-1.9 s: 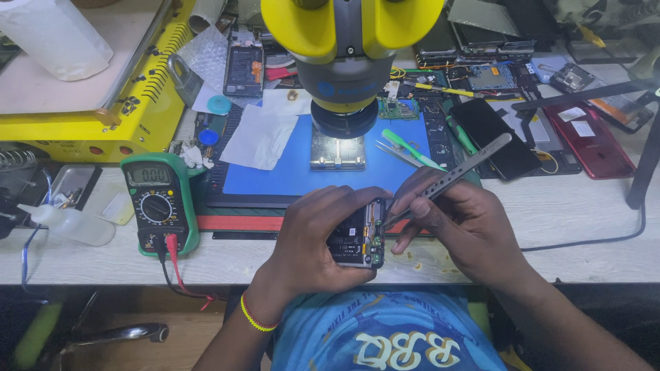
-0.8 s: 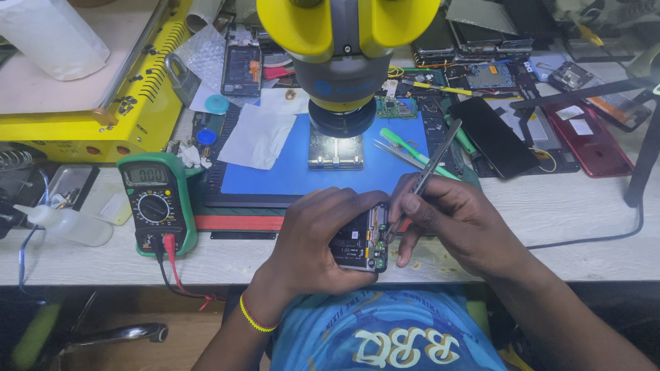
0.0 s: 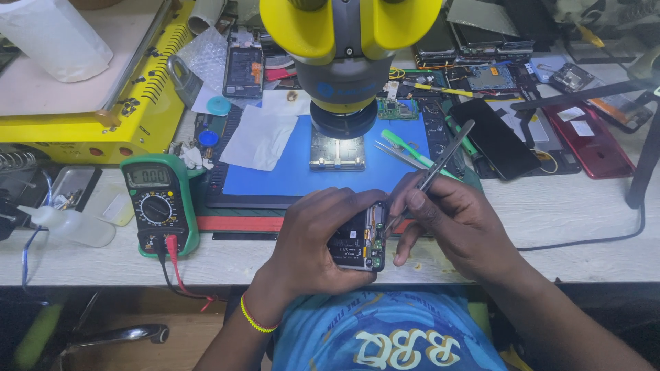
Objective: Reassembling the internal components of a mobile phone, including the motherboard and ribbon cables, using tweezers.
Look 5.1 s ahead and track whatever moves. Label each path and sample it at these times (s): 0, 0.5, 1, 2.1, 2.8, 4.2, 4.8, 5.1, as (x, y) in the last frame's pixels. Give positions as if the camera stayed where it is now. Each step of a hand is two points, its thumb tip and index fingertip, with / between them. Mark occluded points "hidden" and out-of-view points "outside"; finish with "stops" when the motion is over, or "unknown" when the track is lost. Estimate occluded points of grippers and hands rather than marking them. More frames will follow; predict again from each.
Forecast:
opened black smartphone: (354, 236) (352, 234) (352, 233) (351, 234) (351, 233) (346, 231) stops
perforated metal tweezers: (428, 178) (443, 182) (448, 191) (419, 185) (444, 185) (439, 215) (438, 222) (454, 211)
right hand: (412, 198)/(392, 216) (412, 204)/(394, 216) (411, 213)/(392, 220) (410, 194)/(393, 218) (418, 201)/(397, 216) (420, 217)/(400, 227) (417, 224)/(392, 222) (434, 213)/(409, 211)

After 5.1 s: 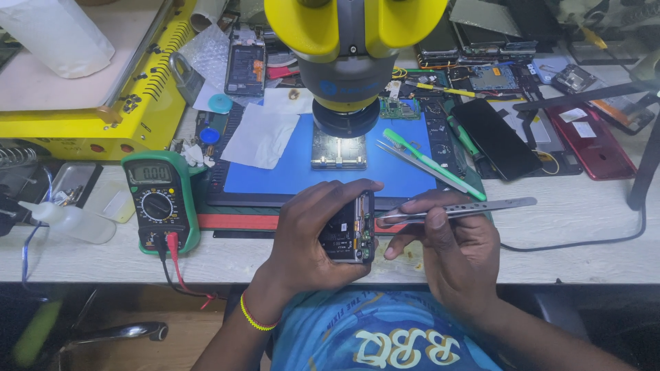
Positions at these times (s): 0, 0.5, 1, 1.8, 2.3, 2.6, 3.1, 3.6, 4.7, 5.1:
opened black smartphone: (344, 228) (348, 232) (353, 236) (356, 239) (363, 244) (356, 239) stops
perforated metal tweezers: (456, 210) (458, 209) (443, 191) (435, 183) (435, 187) (428, 187) (425, 186) (429, 187) (427, 183) (435, 183)
left hand: (369, 253)/(377, 188) (369, 259)/(384, 193) (372, 266)/(386, 199) (381, 267)/(389, 200) (388, 272)/(395, 210) (384, 267)/(389, 202) (383, 267)/(388, 202) (386, 269)/(390, 202) (381, 264)/(387, 199) (380, 263)/(387, 199)
right hand: (436, 213)/(411, 210) (423, 218)/(397, 218) (414, 214)/(392, 224) (417, 204)/(396, 223) (416, 214)/(399, 231) (413, 205)/(394, 228) (418, 200)/(400, 223) (417, 207)/(399, 228) (415, 198)/(400, 226) (418, 200)/(395, 216)

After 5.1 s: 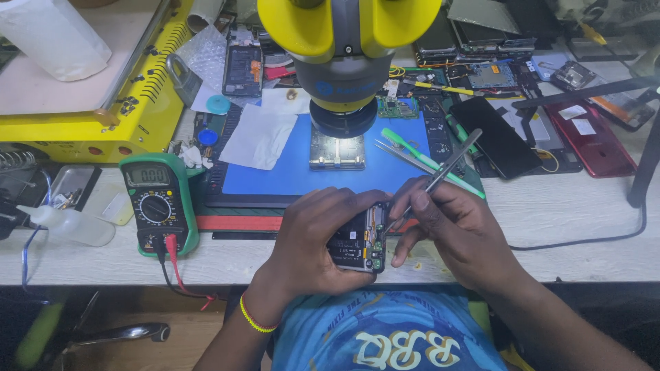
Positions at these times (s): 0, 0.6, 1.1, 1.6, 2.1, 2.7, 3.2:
perforated metal tweezers: (432, 182) (455, 192) (448, 196) (452, 197) (457, 196) (461, 197) (461, 221)
right hand: (416, 200)/(393, 216) (425, 208)/(398, 221) (421, 211)/(398, 226) (422, 213)/(398, 227) (421, 210)/(395, 220) (426, 211)/(398, 220) (413, 225)/(393, 227)

